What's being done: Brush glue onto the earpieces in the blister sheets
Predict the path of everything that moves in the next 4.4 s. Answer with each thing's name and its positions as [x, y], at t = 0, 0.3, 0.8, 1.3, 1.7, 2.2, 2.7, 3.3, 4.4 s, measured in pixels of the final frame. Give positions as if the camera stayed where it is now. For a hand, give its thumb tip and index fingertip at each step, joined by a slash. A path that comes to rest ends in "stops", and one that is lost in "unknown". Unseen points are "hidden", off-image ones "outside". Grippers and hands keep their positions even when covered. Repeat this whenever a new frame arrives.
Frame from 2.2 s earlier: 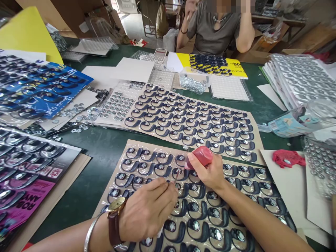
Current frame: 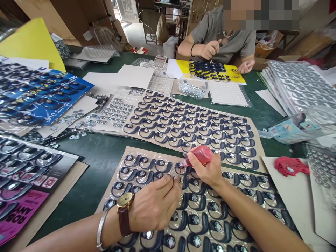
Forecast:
red glue squeeze bottle: [198, 155] [199, 155] [199, 155] [201, 153] [201, 152] [202, 153] [199, 154] [248, 202] outside
thin glue brush: [175, 176] [176, 176] [176, 176] [178, 175] [178, 174] [176, 176] [163, 177] [163, 196] outside
left hand: [174, 202]/[182, 190] [174, 200]/[182, 191] [175, 199]/[183, 190] [175, 199]/[182, 190] [171, 192]/[184, 186] [169, 185]/[182, 182] [172, 174]/[180, 173] [165, 195]/[174, 193] outside
right hand: [189, 155]/[189, 156] [189, 155]/[189, 156] [190, 153]/[191, 155] [192, 152]/[193, 157] [193, 150]/[195, 158] [194, 151]/[195, 160] [189, 152]/[192, 159] [247, 193]/[230, 195] [246, 250]/[239, 236]

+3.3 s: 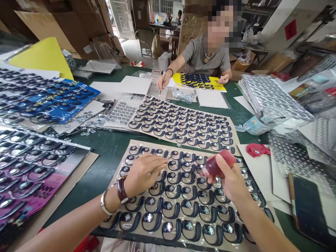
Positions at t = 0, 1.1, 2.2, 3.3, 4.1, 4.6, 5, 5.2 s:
red glue squeeze bottle: [218, 163] [224, 189] [218, 219] [222, 216] [222, 219] [225, 214] [228, 209] [221, 193]
thin glue brush: [162, 167] [185, 215] [188, 235] [190, 235] [186, 238] [173, 225] [170, 226] [173, 233]
left hand: [163, 166]/[170, 164] [179, 237]/[190, 232] outside outside [181, 247]/[195, 248] [181, 227]/[189, 231] [178, 227]/[188, 229] [176, 232]/[190, 227]
right hand: [217, 157]/[209, 163] [215, 187]/[213, 184] [207, 219]/[206, 210] [209, 214]/[210, 210] [210, 218]/[210, 215] unknown

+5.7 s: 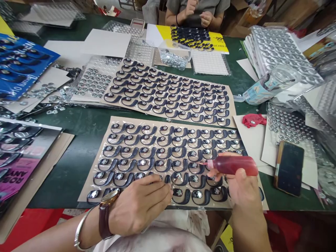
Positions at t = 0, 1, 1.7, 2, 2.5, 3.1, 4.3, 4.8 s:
red glue squeeze bottle: [233, 165] [200, 171] [202, 169] [204, 168] [204, 167] [206, 168] [277, 161] [204, 149]
thin glue brush: [172, 189] [174, 186] [174, 184] [175, 183] [175, 183] [174, 183] [161, 194] [171, 172]
left hand: [163, 206]/[174, 197] [168, 213]/[176, 200] [168, 212]/[176, 201] [168, 211]/[177, 200] [168, 211]/[176, 200] [164, 200]/[177, 195] [159, 194]/[175, 191] [163, 190]/[173, 182]
right hand: [238, 169]/[222, 157] [188, 173]/[190, 167] [191, 169]/[192, 165] [193, 169]/[194, 164] [193, 168]/[194, 163] [195, 167]/[196, 167] [312, 162]/[271, 155] [190, 154]/[191, 150]

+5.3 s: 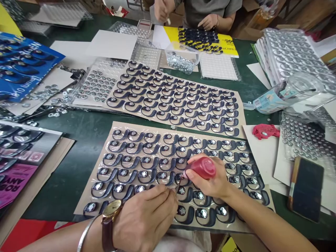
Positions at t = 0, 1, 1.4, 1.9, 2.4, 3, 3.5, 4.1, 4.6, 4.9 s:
red glue squeeze bottle: [202, 167] [204, 164] [204, 162] [205, 163] [203, 169] [204, 148] [200, 150] [203, 147] stops
thin glue brush: [177, 189] [179, 187] [178, 187] [178, 188] [160, 190] [173, 174] [177, 169] [178, 167] [177, 166] [172, 170]
left hand: [170, 222]/[179, 206] [170, 218]/[180, 204] [171, 216]/[180, 202] [167, 208]/[181, 201] [164, 188]/[178, 190] [163, 192]/[177, 184] [171, 192]/[179, 182] [166, 186]/[181, 180] [163, 180]/[182, 177] [165, 173]/[181, 174]
right hand: [188, 171]/[191, 169] [190, 166]/[192, 163] [191, 163]/[193, 165] [193, 165]/[194, 168] [189, 173]/[192, 170] [191, 151]/[193, 147] [188, 152]/[189, 149] [191, 148]/[193, 147] [193, 145]/[194, 151] [194, 146]/[194, 153]

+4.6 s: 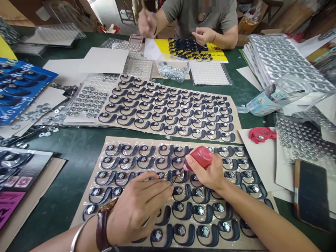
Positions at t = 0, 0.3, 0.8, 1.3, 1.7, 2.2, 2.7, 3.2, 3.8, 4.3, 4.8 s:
red glue squeeze bottle: [199, 157] [200, 159] [198, 163] [203, 147] [199, 148] [196, 149] [198, 148] [199, 147] [202, 146] [200, 147] [200, 149]
thin glue brush: [172, 183] [166, 188] [156, 183] [160, 189] [173, 169] stops
left hand: [158, 201]/[178, 195] [160, 192]/[176, 193] [166, 180]/[176, 181] [161, 187]/[175, 186] [167, 186]/[177, 179] [169, 190]/[177, 183] [169, 189]/[178, 181] [168, 188]/[179, 181] [167, 188]/[179, 180] [167, 187]/[178, 180] [162, 182]/[179, 177]
right hand: [188, 158]/[190, 163] [189, 159]/[190, 165] [187, 163]/[187, 164] [192, 154]/[192, 154] [188, 150]/[189, 148] [185, 150]/[187, 149] [188, 147]/[190, 150] [189, 147]/[191, 149] [191, 146]/[191, 146] [190, 146]/[189, 152] [190, 148]/[189, 151]

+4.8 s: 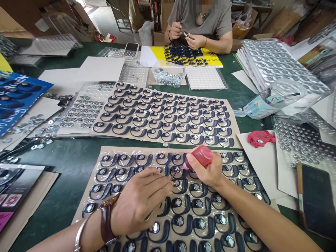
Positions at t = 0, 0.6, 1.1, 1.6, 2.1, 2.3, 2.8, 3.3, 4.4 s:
red glue squeeze bottle: [199, 157] [197, 161] [200, 143] [194, 145] [196, 144] [197, 143] [197, 142] [197, 143] [255, 211]
thin glue brush: [171, 179] [155, 175] [172, 168] [174, 165] [174, 164] [174, 163] [174, 164] [173, 165] [187, 243]
left hand: [159, 196]/[177, 190] [166, 172]/[173, 173] [164, 181]/[177, 175] [171, 189]/[178, 179] [171, 188]/[178, 179] [170, 187]/[179, 178] [169, 183]/[178, 176] [165, 181]/[178, 174] outside
right hand: [188, 157]/[188, 160] [184, 164]/[186, 162] [188, 144]/[188, 144] [183, 147]/[185, 146] [186, 144]/[187, 145] [187, 143]/[188, 144] [187, 140]/[188, 148] [188, 141]/[188, 151] [240, 207]/[236, 200]

